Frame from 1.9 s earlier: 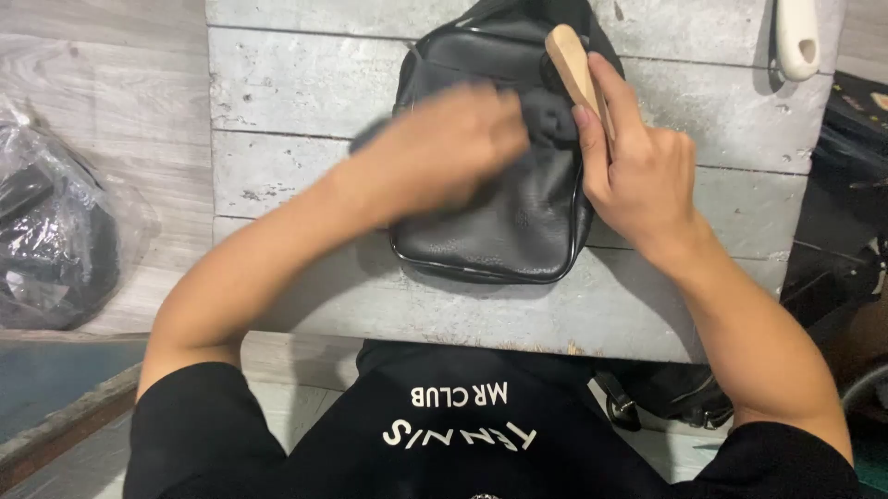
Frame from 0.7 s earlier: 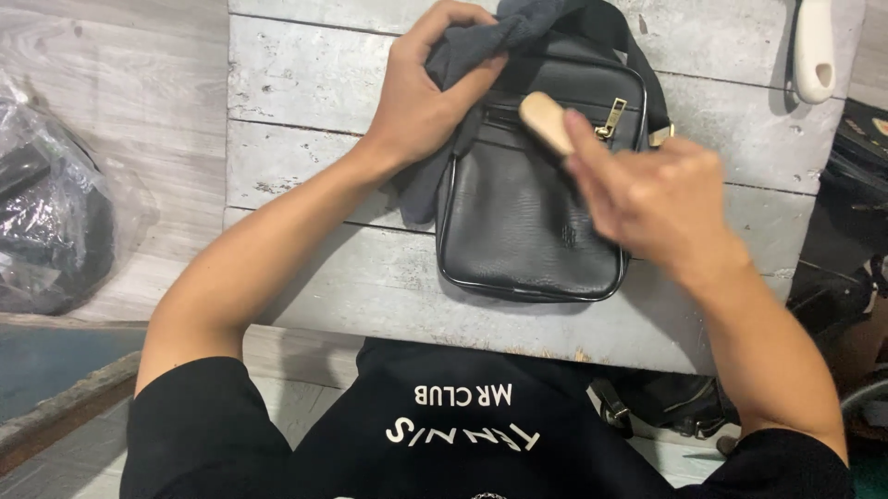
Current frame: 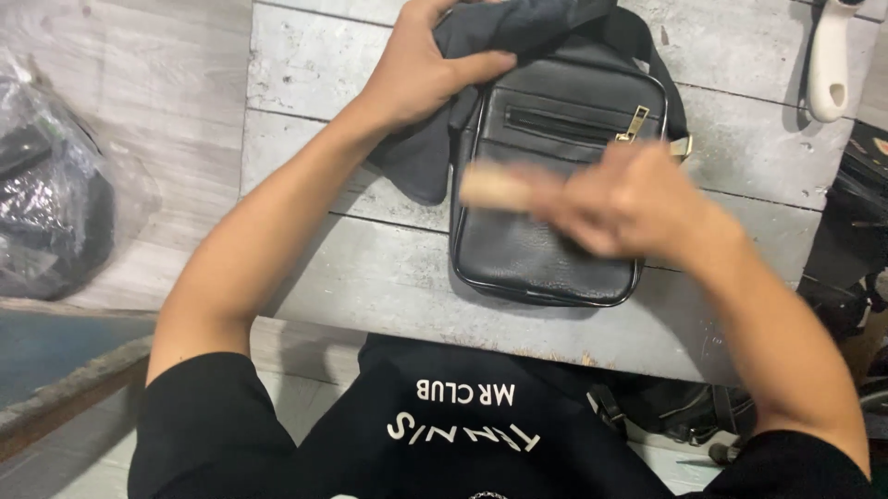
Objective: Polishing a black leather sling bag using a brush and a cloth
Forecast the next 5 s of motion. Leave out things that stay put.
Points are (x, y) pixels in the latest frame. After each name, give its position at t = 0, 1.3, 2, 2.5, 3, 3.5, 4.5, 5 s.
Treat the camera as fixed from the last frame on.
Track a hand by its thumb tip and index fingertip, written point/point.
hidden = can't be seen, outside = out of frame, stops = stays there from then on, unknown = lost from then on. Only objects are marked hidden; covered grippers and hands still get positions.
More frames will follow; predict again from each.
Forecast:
black leather sling bag: (559, 173) (555, 178) (555, 176) (559, 176) (562, 179) (559, 182) (560, 179) (557, 201)
wooden-handled brush: (513, 190) (650, 105) (621, 113) (558, 73) (544, 171) (611, 177) (571, 198) (664, 260)
dark grey cloth: (465, 62) (480, 59) (481, 49) (474, 49) (480, 50) (539, 79) (588, 70) (588, 113)
left hand: (514, 58)/(505, 13) (519, 61)/(502, 8) (514, 58)/(496, 12) (503, 61)/(495, 20) (507, 55)/(503, 20) (533, 106)/(543, 63) (582, 136)/(586, 134) (580, 158)/(636, 156)
right hand: (547, 208)/(566, 205) (664, 131)/(664, 86) (639, 144)/(636, 102) (576, 104)/(564, 49) (569, 197)/(543, 157) (631, 215)/(616, 160) (588, 217)/(597, 170) (643, 260)/(696, 229)

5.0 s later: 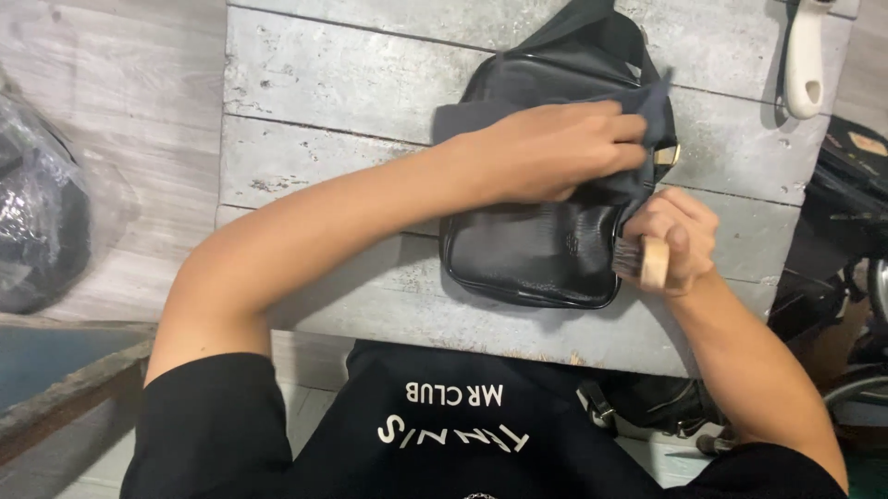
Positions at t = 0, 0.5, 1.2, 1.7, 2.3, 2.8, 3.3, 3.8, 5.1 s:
black leather sling bag: (541, 205) (549, 184) (549, 176) (548, 173) (547, 177) (555, 173) (551, 174) (533, 155) (531, 153)
wooden-handled brush: (647, 262) (564, 219) (542, 189) (545, 114) (520, 158) (524, 213) (517, 245) (581, 136) (545, 251)
dark grey cloth: (569, 118) (589, 105) (494, 44) (473, 67) (465, 78) (415, 191) (407, 192) (398, 169) (398, 160)
left hand: (563, 162)/(616, 159) (528, 107)/(559, 110) (478, 62)/(489, 14) (508, 71)/(507, 37) (499, 89)/(505, 48) (509, 110)/(471, 44) (498, 109)/(470, 48) (483, 67)/(454, 12) (484, 68)/(453, 11)
right hand: (626, 262)/(676, 231) (582, 235)/(576, 195) (564, 207)/(557, 170) (563, 141)/(554, 95) (544, 179)/(528, 138) (559, 229)/(534, 199) (557, 253)/(527, 238) (603, 155)/(594, 124) (582, 269)/(549, 242)

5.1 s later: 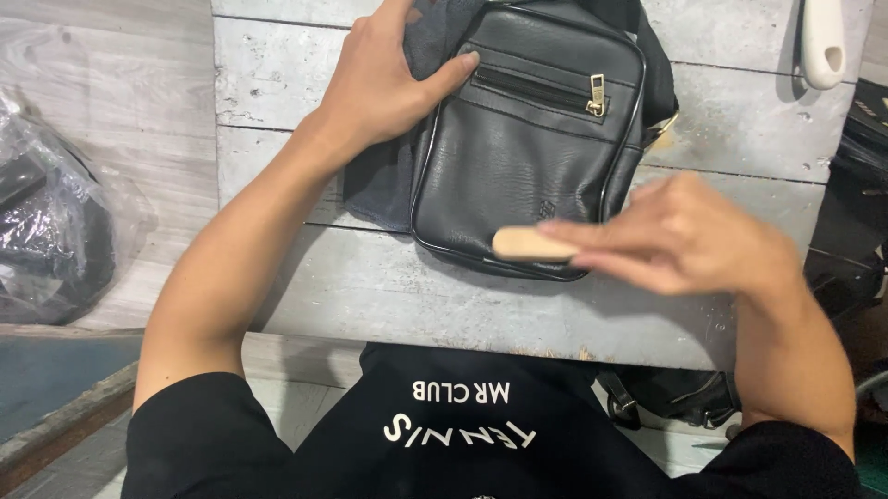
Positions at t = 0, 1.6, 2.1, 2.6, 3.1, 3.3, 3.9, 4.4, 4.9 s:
black leather sling bag: (530, 143) (532, 142) (529, 141) (535, 136) (534, 162) (541, 127) (566, 171) (560, 142) (577, 151)
wooden-handled brush: (544, 245) (506, 238) (560, 107) (562, 102) (568, 104) (603, 77) (510, 271) (499, 252) (507, 253)
dark grey cloth: (391, 159) (392, 169) (503, 190) (463, 165) (476, 105) (491, 149) (501, 77) (434, 45) (494, 83)
left hand: (472, 58)/outside (471, 54)/(451, 9) (543, 237)/(547, 248) (473, 225)/(490, 228) (502, 148)/(495, 150) (605, 190)/(598, 192) (626, 101)/(644, 97) (576, 58)/(573, 62) (536, 148)/(529, 147)
right hand: (584, 263)/(548, 236) (547, 260)/(517, 227) (588, 137)/(580, 94) (587, 135)/(575, 92) (592, 134)/(587, 90) (627, 110)/(626, 61) (541, 264)/(518, 238) (525, 263)/(504, 228) (545, 259)/(517, 224)

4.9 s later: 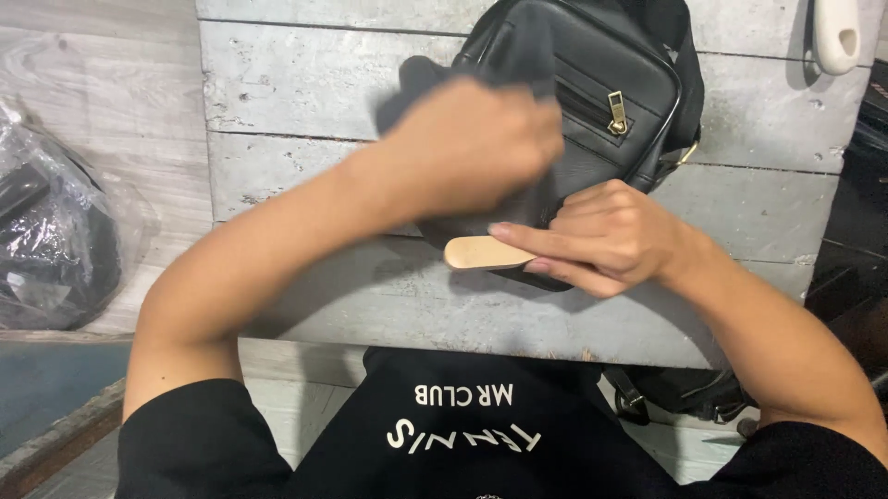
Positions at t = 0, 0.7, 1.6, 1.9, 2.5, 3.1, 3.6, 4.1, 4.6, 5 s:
black leather sling bag: (566, 146) (548, 169) (548, 140) (553, 171) (558, 159) (541, 166) (538, 167) (539, 167) (536, 176) (544, 185)
wooden-handled brush: (497, 254) (727, 55) (736, 57) (745, 52) (737, 44) (491, 204) (494, 165) (517, 214) (555, 91) (621, 48)
dark grey cloth: (479, 76) (434, 132) (529, 151) (496, 79) (489, 120) (425, 49) (411, 44) (422, 42) (434, 108) (477, 113)
left hand: (526, 143)/(518, 142) (547, 177)/(546, 177) (584, 208)/(574, 213) (572, 125)/(566, 137) (512, 191)/(502, 199) (460, 91)/(458, 53) (460, 91)/(456, 56) (459, 102)/(465, 88) (469, 159)/(477, 156) (530, 165)/(531, 177)
right hand: (536, 258)/(506, 224) (746, 62)/(712, 116) (771, 26)/(732, 96) (777, 31)/(725, 55) (768, 31)/(729, 85) (527, 222)/(503, 185) (525, 187)/(501, 141) (570, 220)/(538, 207) (585, 120)/(578, 83) (638, 94)/(652, 36)

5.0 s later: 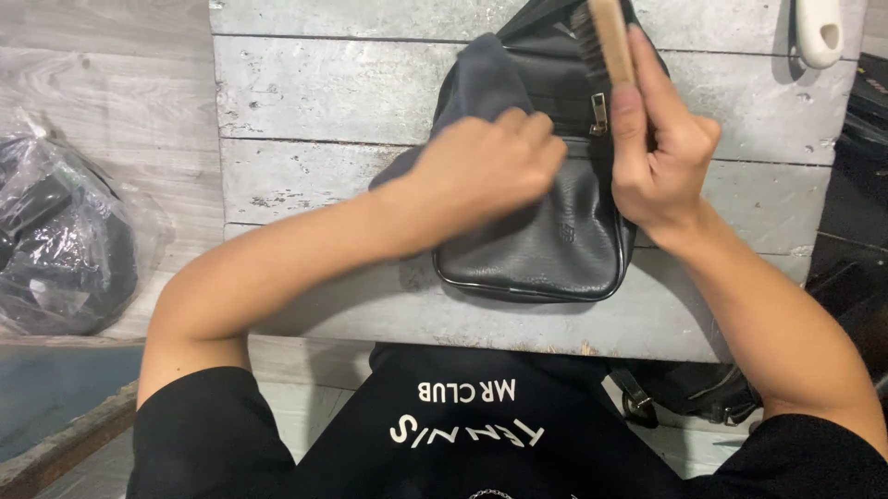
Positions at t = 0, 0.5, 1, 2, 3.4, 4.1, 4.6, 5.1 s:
black leather sling bag: (541, 180) (542, 161) (533, 167) (538, 168) (551, 136) stops
wooden-handled brush: (610, 49) (669, 40) (673, 37) (775, 9) (535, 169) (588, 87) (529, 205) (538, 144)
dark grey cloth: (472, 108) (536, 139) (542, 189) (363, 77) (363, 77) (363, 77) (365, 79) (415, 64)
left hand: (528, 162)/(529, 174) (594, 193)/(591, 195) (588, 254)/(580, 256) (548, 261)/(569, 228) (499, 208)/(488, 53) (479, 17)/outside (377, 121)/(372, 59) (423, 67)/(458, 51)
right hand: (628, 92)/(639, 37) (675, 82)/(695, 19) (681, 69)/(688, 9) (779, 38)/outside (580, 167)/(559, 131) (611, 118)/(599, 75) (572, 191)/(540, 173) (575, 153)/(550, 125)

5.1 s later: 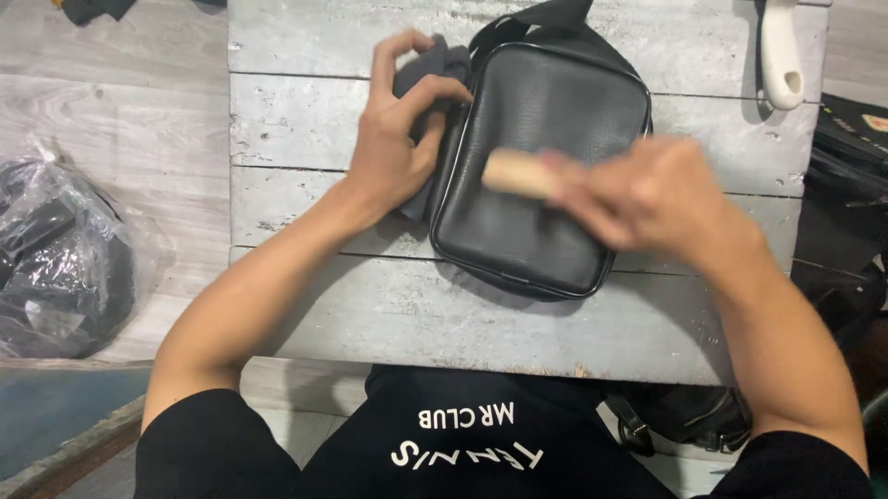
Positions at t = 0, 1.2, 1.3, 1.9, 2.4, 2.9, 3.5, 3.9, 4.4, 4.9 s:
wooden-handled brush: (534, 177) (523, 167) (569, 76) (530, 224) (558, 265) (600, 190) (574, 245) (569, 255) (576, 287) (623, 243)
dark grey cloth: (430, 111) (416, 115) (419, 115) (425, 112) (435, 113) (443, 117) (439, 124) (439, 128) (458, 124) (448, 128)
left hand: (429, 107)/(462, 95) (462, 108)/(464, 94) (464, 110)/(463, 96) (465, 107)/(463, 91) (470, 108)/(468, 97) (487, 136)/(468, 96) (481, 132)/(468, 97) stops
right hand: (568, 186)/(545, 160) (558, 183)/(541, 157) (586, 107)/(578, 71) (576, 228)/(562, 200) (594, 266)/(567, 233) (641, 215)/(622, 192) (625, 257)/(604, 226) (619, 258)/(607, 237) (617, 280)/(590, 260) (651, 270)/(628, 233)

